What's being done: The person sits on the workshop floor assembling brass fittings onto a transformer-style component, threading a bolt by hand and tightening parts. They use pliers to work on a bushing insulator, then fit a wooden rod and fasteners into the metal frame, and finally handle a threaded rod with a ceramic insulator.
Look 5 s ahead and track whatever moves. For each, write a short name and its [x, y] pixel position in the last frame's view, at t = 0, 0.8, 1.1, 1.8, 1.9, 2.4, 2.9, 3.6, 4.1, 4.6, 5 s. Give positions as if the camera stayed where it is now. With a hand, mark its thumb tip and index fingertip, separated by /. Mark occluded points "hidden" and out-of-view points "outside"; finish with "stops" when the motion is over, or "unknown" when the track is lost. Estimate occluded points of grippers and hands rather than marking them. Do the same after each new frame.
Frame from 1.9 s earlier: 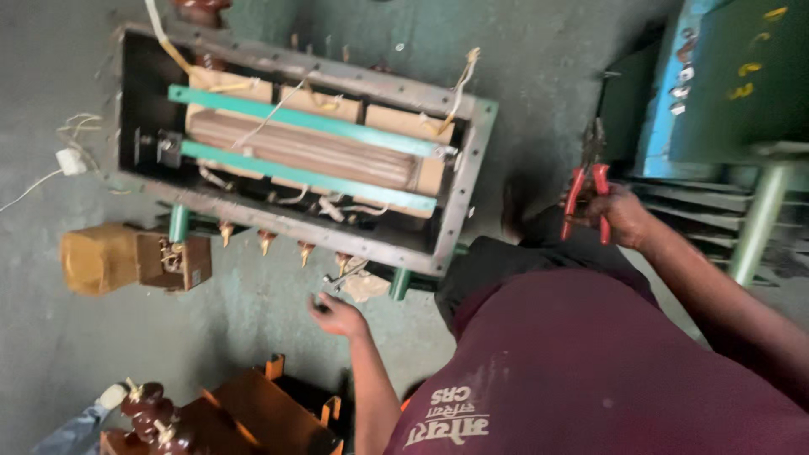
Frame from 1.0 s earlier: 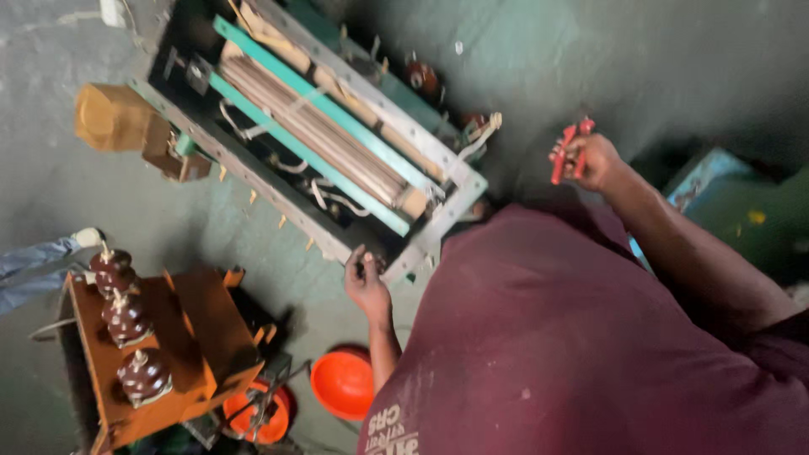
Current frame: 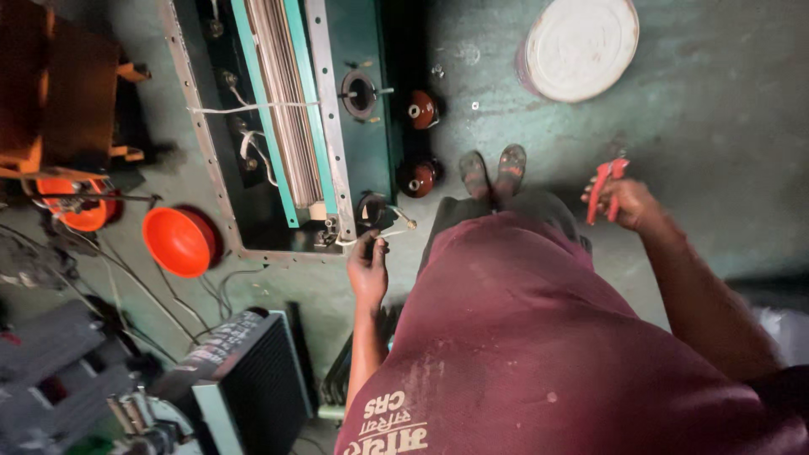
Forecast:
red-handled pliers: [608, 183] outside outside outside outside outside outside outside outside outside outside
left hand: [381, 242]/[378, 233] [430, 35]/[420, 25] outside outside outside outside outside outside outside outside outside
right hand: [592, 186]/[585, 172] [581, 2]/outside outside outside outside outside outside outside outside outside outside

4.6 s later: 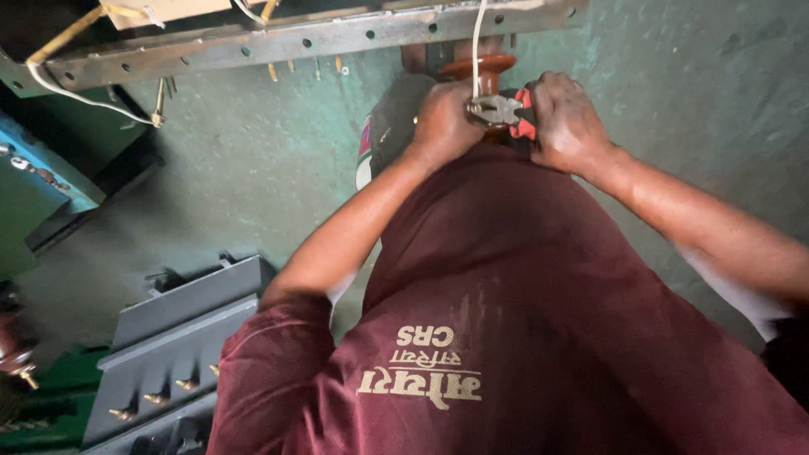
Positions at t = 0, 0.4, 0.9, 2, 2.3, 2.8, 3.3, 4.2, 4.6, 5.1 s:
red-handled pliers: [512, 111] [512, 72] [527, 111] [599, 153] [605, 202] [546, 158] [467, 198] [164, 151] [164, 150] [174, 163]
brass terminal rod with white lead: [474, 109] [478, 110] [488, 136] [469, 130] [457, 105] [414, 82] stops
brass terminal rod with white lead: [159, 104] [159, 104] [159, 104] [159, 104] [159, 104] [159, 104] [159, 107] [136, 168] [115, 176] [128, 177]
left hand: [500, 110]/[496, 98] [501, 113]/[495, 111] [502, 143]/[495, 132] [491, 107]/[478, 100] [484, 96]/[476, 77] [380, 116]/[376, 99] [177, 88]/[152, 69] [174, 167]/[170, 153] [154, 190]/[156, 175] [159, 195]/[157, 186]
right hand: [531, 135]/[529, 93] [549, 51]/[518, 26] [565, 92]/[556, 74] [581, 169]/[583, 161] [587, 224]/[589, 218] [551, 188]/[554, 181] [463, 219]/[466, 216] [205, 154]/[129, 116] [200, 165]/[142, 125] [203, 180]/[162, 141]

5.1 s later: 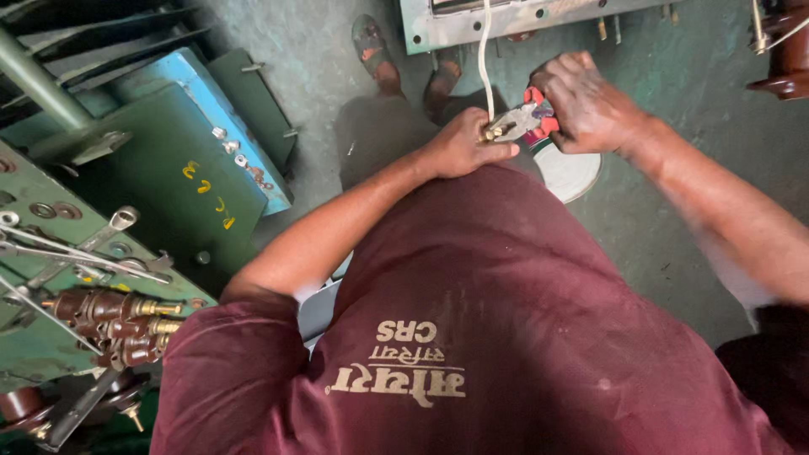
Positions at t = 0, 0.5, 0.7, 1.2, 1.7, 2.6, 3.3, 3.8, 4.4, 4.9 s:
red-handled pliers: [531, 118] [535, 130] [558, 102] [557, 112] [554, 95] [595, 48] [75, 134] [3, 170] hidden hidden
brass terminal rod with white lead: [490, 133] [490, 116] [498, 121] [498, 108] [496, 113] [514, 54] [444, 72] [427, 89] [407, 108] [404, 87]
left hand: [513, 150]/[494, 146] [503, 120]/[501, 118] [516, 126]/[503, 126] [514, 116]/[512, 106] [513, 117]/[507, 108] [545, 64]/[529, 49] [471, 79]/[466, 72] [431, 82]/[438, 61] [427, 118]/[436, 88] [422, 94]/[427, 69]
right hand: [555, 133]/[540, 91] [532, 142]/[543, 117] [569, 94]/[550, 61] [556, 119]/[554, 85] [555, 86]/[548, 62] [593, 54]/[596, 27] [189, 107]/[104, 48] [100, 153]/[61, 135] [23, 159]/outside [221, 117]/[213, 88]

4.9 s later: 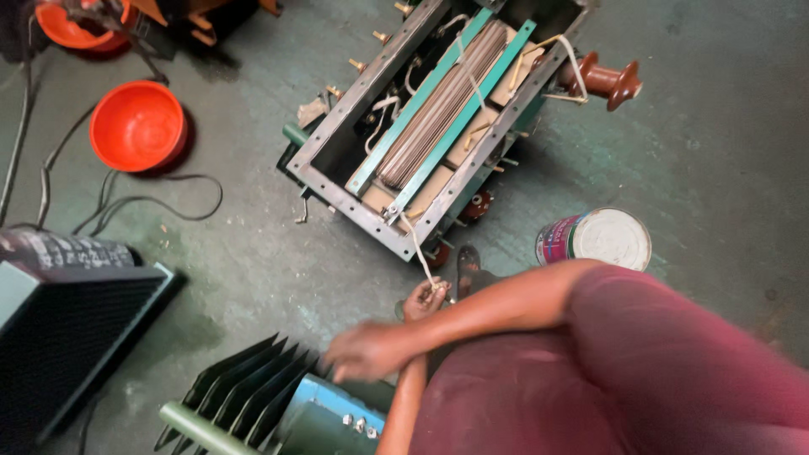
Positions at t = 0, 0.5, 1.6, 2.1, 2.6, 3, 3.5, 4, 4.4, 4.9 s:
brass terminal rod with white lead: [434, 289] [470, 249] [464, 208] [472, 210] [475, 210] [486, 244] [471, 249] [464, 249] [448, 221] [447, 227]
left hand: [446, 284]/[438, 271] [453, 247]/[453, 243] [452, 211]/[460, 191] [462, 214]/[466, 198] [450, 223]/[467, 197] [451, 228]/[466, 212] [447, 232]/[457, 217] [442, 230]/[449, 219] [436, 229]/[443, 212] [437, 233]/[440, 224]
right hand: [342, 379]/[331, 367] [465, 261]/[463, 233] [454, 212]/[467, 207] [464, 220]/[473, 201] [466, 210]/[475, 212] [475, 218]/[467, 232] [461, 215]/[460, 221] [453, 216]/[451, 224] [450, 212]/[455, 223] [446, 215]/[452, 227]

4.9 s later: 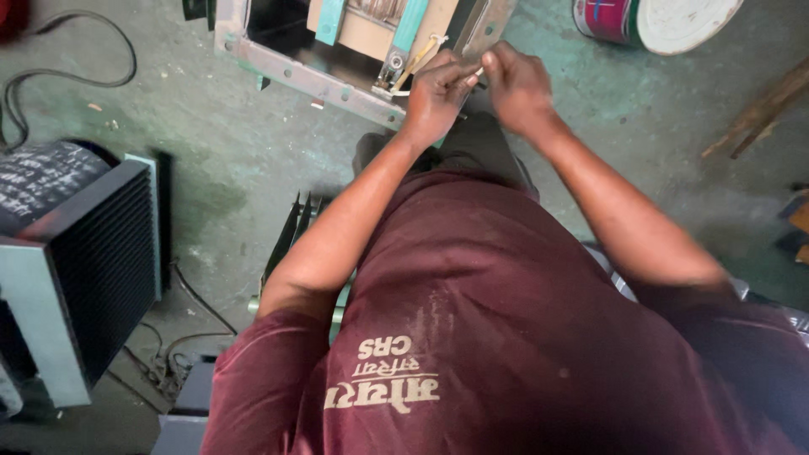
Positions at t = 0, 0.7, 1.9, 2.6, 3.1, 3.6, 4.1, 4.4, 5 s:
brass terminal rod with white lead: [488, 68] [507, 116] [470, 72] [469, 83] [485, 103] [474, 128] [459, 120] [453, 76] [455, 77]
left hand: [474, 82]/[478, 67] [467, 90]/[476, 73] [461, 82]/[463, 71] [454, 96]/[457, 83] [437, 101]/[449, 78] [425, 103]/[431, 81] [428, 86]/[438, 66] [444, 94]/[461, 61] [451, 89]/[463, 56]
right hand: [486, 51]/[493, 62] [477, 61]/[471, 88] [469, 65]/[477, 73] [462, 69]/[469, 80] [463, 70]/[467, 85] [450, 88]/[438, 99] [427, 59]/[418, 86] [442, 63]/[446, 67] [447, 67]/[459, 62]

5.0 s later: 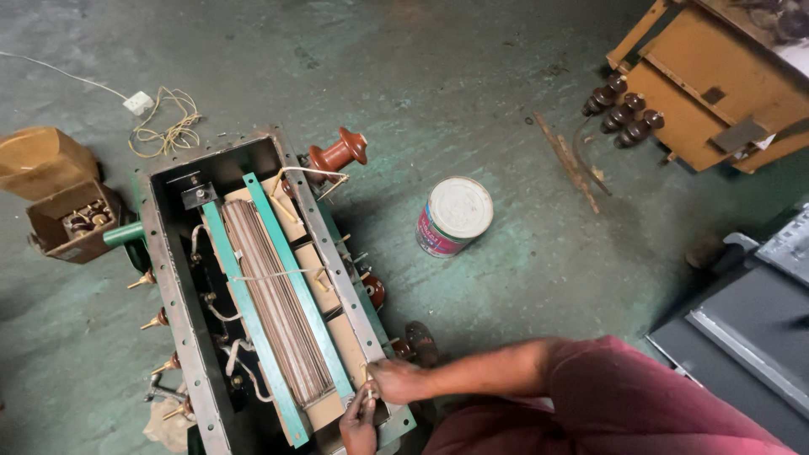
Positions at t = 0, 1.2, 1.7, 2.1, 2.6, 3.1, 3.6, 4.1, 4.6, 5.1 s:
brass terminal rod with white lead: [372, 380] [399, 382] [405, 384] [384, 382] [421, 394] [417, 399] [428, 410] [422, 429] [430, 433] [408, 378]
left hand: [376, 388]/[365, 368] [367, 385]/[366, 374] [368, 380]/[361, 380] [380, 402]/[376, 388] [384, 402]/[381, 393] [382, 397]/[379, 392] [388, 402]/[386, 396] [377, 414]/[379, 409] [380, 419]/[381, 421] [375, 403]/[369, 397]
right hand: [361, 383]/[367, 371] [351, 374]/[363, 392] [358, 376]/[366, 393] [373, 381]/[389, 380] [385, 383]/[394, 393] [378, 379]/[383, 395] [388, 387]/[398, 400] [393, 421]/[393, 415] [398, 420]/[401, 420] [380, 390]/[390, 394]

